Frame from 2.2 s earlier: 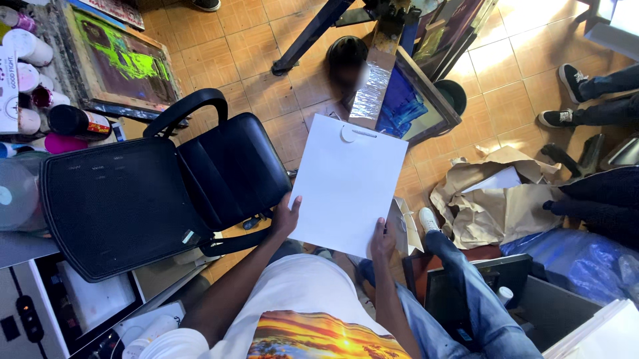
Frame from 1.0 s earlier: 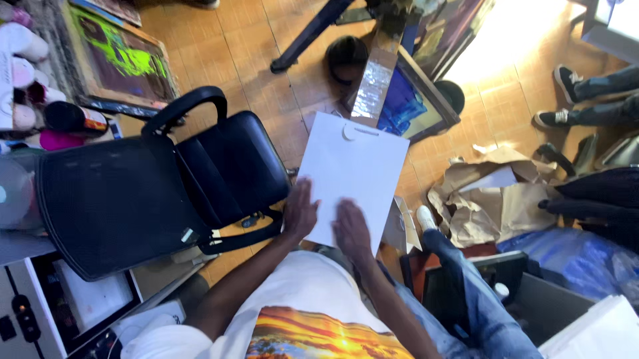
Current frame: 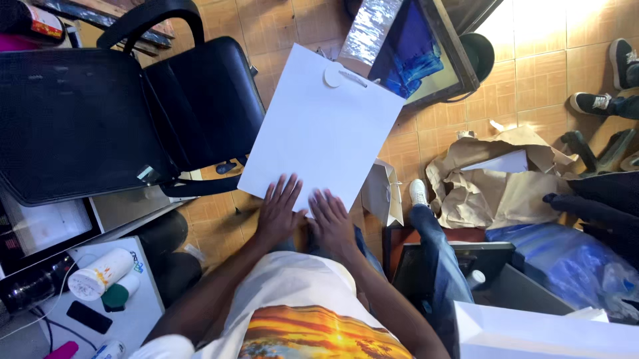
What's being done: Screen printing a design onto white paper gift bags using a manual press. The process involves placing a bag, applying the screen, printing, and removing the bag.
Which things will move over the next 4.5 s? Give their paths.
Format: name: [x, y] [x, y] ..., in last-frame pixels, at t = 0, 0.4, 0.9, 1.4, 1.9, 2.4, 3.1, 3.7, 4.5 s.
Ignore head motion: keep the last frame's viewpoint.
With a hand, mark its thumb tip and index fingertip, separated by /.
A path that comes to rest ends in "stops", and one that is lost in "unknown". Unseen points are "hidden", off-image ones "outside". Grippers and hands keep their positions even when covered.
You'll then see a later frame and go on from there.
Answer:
plain white paper gift bag: [319, 138] [317, 134] [317, 134] [310, 138] [308, 138] [287, 129] [176, 42] outside hidden
printed white paper gift bag: outside outside outside outside outside outside outside outside [382, 159]
rotary screen printing press carousel: [379, 10] [379, 10] [379, 10] [379, 10] [379, 10] [379, 10] outside outside outside
left hand: [307, 210]/[302, 182] [265, 237]/[253, 243] [292, 226]/[283, 224] [315, 183]/[317, 173] [311, 169]/[311, 141] [292, 121]/[283, 88] [250, 136]/[227, 107] [335, 181]/[334, 156] [370, 176]/[367, 146]
right hand: [309, 219]/[309, 198] [381, 217]/[391, 215] [352, 225]/[354, 221] [359, 211]/[358, 208] [300, 191]/[307, 166] [285, 146]/[304, 113] [260, 182]/[266, 160] [356, 188]/[360, 176] [366, 178]/[386, 159]

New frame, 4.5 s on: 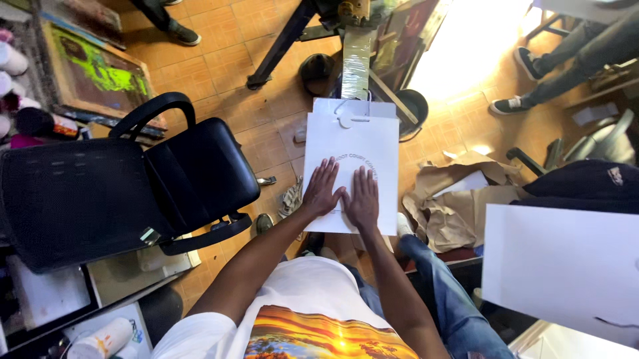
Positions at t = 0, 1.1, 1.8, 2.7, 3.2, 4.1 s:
printed white paper gift bag: [351, 172] [307, 165] stops
left hand: [345, 188]/[338, 165] [308, 188]/[294, 166] [304, 192]/[290, 166] [319, 167]/[312, 141] [309, 177]/[301, 153] [299, 194]/[283, 172]
right hand: [343, 190]/[355, 171] [303, 167]/[317, 147] [296, 175]/[315, 154] [292, 195]/[315, 174] [290, 199]/[307, 177] [302, 178]/[319, 158]

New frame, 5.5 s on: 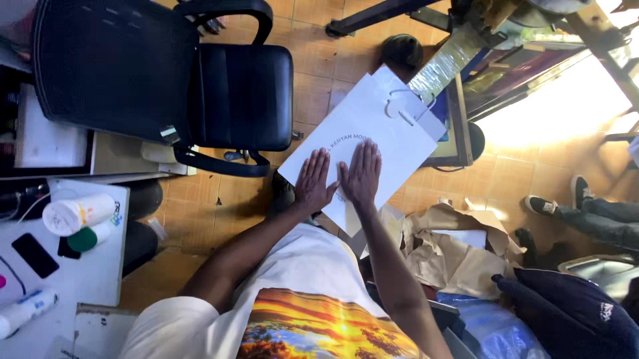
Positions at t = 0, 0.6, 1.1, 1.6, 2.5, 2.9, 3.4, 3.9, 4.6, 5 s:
printed white paper gift bag: [359, 155] [357, 155] [357, 155] [355, 155] [345, 142] [338, 136] [308, 85] [275, 7] hidden hidden
printed white paper gift bag: outside outside outside outside outside outside outside outside outside [449, 221]
rotary screen printing press carousel: [519, 12] [519, 12] [519, 12] [519, 12] [519, 12] [519, 12] [571, 24] [583, 56] stops
left hand: [340, 181]/[329, 154] [343, 178]/[331, 151] [343, 189]/[329, 164] [342, 195]/[328, 169] [347, 150]/[334, 122] [334, 157]/[320, 133] [315, 135]/[290, 111] [332, 169]/[316, 144] [352, 184]/[351, 164] [370, 206]/[373, 185]
right hand: [340, 162]/[361, 144] [349, 171]/[370, 153] [335, 162]/[354, 139] [331, 162]/[343, 136] [345, 168]/[367, 148] [334, 160]/[352, 138] [327, 169]/[343, 148] [347, 173]/[363, 157] [357, 175]/[368, 160] [376, 170]/[392, 156]

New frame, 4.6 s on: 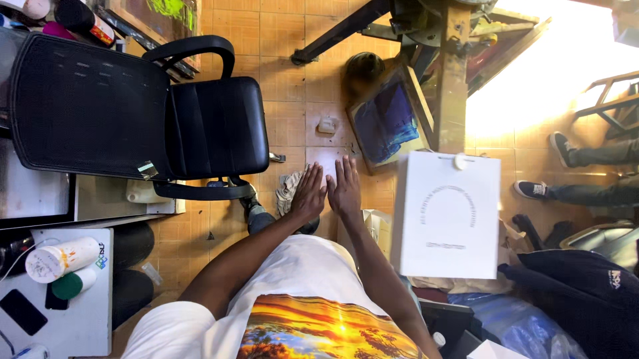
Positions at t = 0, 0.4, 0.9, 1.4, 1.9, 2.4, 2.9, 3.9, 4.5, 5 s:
printed white paper gift bag: [449, 215] [384, 195] [329, 169] [327, 168] [326, 168] [327, 169] [324, 168] stops
left hand: [326, 186]/[322, 167] [346, 204]/[345, 183] [327, 182]/[311, 159] [327, 171]/[311, 148] [335, 161]/[321, 137] [330, 179]/[318, 156] [315, 184]/[299, 162] [321, 166]/[306, 142] [334, 166]/[321, 142] [323, 186]/[305, 161]
right hand: [327, 176]/[336, 160] [344, 168]/[357, 152] [328, 172]/[350, 156] [327, 175]/[349, 160] [326, 185]/[348, 170] [327, 188]/[347, 171] [310, 196]/[325, 174] [324, 176]/[344, 160] [327, 183]/[347, 164] [319, 164]/[334, 145]

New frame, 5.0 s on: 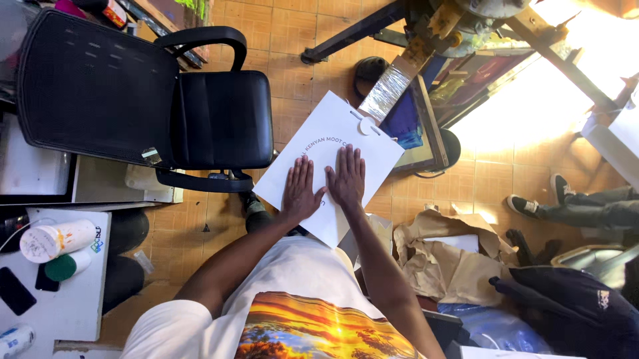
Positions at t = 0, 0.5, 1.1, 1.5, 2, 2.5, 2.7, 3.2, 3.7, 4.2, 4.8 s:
printed white paper gift bag: [329, 168] [324, 171] [329, 172] [333, 169] [331, 167] [328, 167] [326, 167] [323, 166] [326, 165] [323, 162] [311, 156]
left hand: [327, 188]/[312, 162] [328, 200]/[309, 174] [334, 170]/[321, 144] [341, 160]/[332, 134] [333, 163]/[322, 139] [327, 174]/[318, 154] [326, 181]/[317, 160] [326, 178]/[313, 153] [331, 159]/[317, 135] [323, 180]/[311, 157] [313, 168]/[297, 146]
right hand: [326, 166]/[342, 148] [303, 158]/[314, 135] [334, 174]/[352, 155] [329, 184]/[347, 167] [311, 200]/[326, 179] [323, 174]/[333, 155] [319, 167]/[333, 148] [326, 175]/[345, 158] [327, 179]/[345, 163] [322, 172]/[335, 154] [311, 180]/[324, 160]

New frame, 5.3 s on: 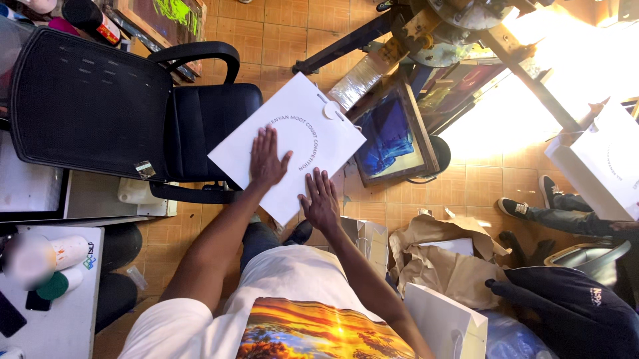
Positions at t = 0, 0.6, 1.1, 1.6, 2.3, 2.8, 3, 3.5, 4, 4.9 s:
printed white paper gift bag: [288, 148] [247, 89] [222, 34] [222, 34] hidden hidden hidden hidden hidden hidden
printed white paper gift bag: [602, 162] [602, 162] [602, 162] [602, 162] [602, 162] [379, 195] [361, 181] [333, 165] [314, 168] [316, 174]
rotary screen printing press carousel: [464, 16] [465, 20] [457, 43] [457, 43] [457, 43] [446, 52] [441, 48] [445, 20] stops
left hand: [292, 152]/[275, 130] [286, 157]/[263, 137] [321, 195]/[308, 175] [330, 200]/[319, 179] [347, 195]/[341, 176] [362, 202]/[356, 178] [350, 192]/[343, 166] [334, 192]/[321, 167] [328, 198]/[315, 171] [339, 174]/[331, 147]
right hand: [299, 196]/[307, 174] [314, 205]/[325, 190] [318, 203]/[328, 188] [328, 205]/[338, 191] [350, 188]/[371, 174] [344, 201]/[367, 187] [335, 205]/[356, 188] [333, 196]/[355, 181] [327, 173]/[349, 156] [322, 202]/[341, 184]

